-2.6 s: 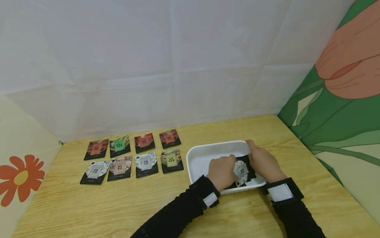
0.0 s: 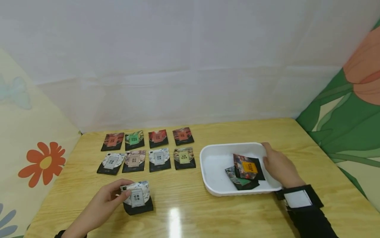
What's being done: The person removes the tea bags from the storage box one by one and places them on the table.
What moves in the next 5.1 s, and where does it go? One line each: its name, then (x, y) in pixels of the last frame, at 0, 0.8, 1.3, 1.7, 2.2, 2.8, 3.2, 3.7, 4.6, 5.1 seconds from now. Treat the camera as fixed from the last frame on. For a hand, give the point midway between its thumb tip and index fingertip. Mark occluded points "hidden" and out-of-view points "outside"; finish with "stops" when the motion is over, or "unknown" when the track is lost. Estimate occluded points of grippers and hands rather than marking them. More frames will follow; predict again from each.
white and black tea bag: (137, 198) (97, 197) (97, 195) stops
orange-label dark tea bag: (249, 167) (249, 167) (249, 167) (249, 167) (249, 167) (249, 167) (249, 167) (249, 167) (253, 170) (256, 172)
left hand: (142, 187) (102, 186) (101, 187) (100, 188) (104, 183) (178, 184) (216, 190) (251, 179) (261, 176) (264, 178)

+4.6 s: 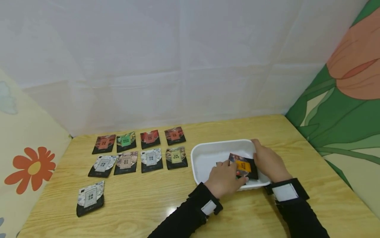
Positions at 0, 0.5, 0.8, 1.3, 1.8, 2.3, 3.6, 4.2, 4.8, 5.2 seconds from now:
orange-label dark tea bag: (243, 167) (247, 169) (247, 170) (252, 169) (251, 169) hidden (191, 194) (135, 202) (130, 199) (130, 199)
left hand: (251, 172) (254, 174) (252, 174) (254, 176) (251, 172) (243, 168) (187, 194) (135, 202) (130, 193) (138, 198)

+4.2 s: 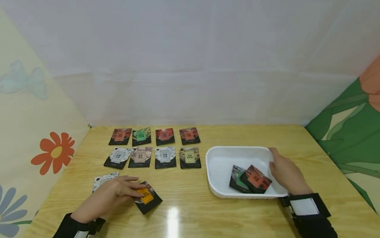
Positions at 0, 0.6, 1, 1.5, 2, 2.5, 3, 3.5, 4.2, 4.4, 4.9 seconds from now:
orange-label dark tea bag: (147, 197) (141, 193) (141, 193) (141, 187) (142, 185) (140, 188) stops
left hand: (147, 198) (143, 188) (151, 193) (150, 198) (157, 196) (210, 188) (252, 180) (260, 184) (266, 179) (268, 181) (267, 188)

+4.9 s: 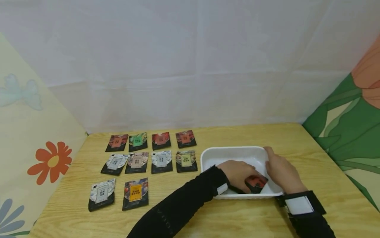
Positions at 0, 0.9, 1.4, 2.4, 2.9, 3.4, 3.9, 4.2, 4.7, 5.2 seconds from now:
red and black tea bag: (256, 182) (258, 168) (224, 174) (164, 189) (163, 191) stops
green and black tea bag: (235, 183) (235, 183) (235, 183) (235, 183) (235, 183) (235, 183) (235, 183) (237, 182) (239, 180) (243, 178)
left hand: (264, 188) (255, 170) (226, 176) (172, 194) (173, 195) (207, 192) (240, 188) (246, 189) (251, 187) (247, 180)

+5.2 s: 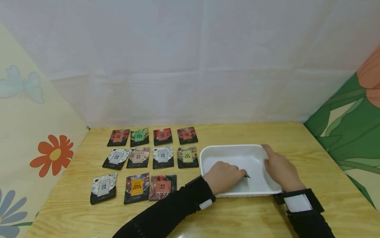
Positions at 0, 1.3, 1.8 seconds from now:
green and black tea bag: (245, 175) (191, 183) (193, 188)
left hand: (248, 177) (200, 186) (204, 192)

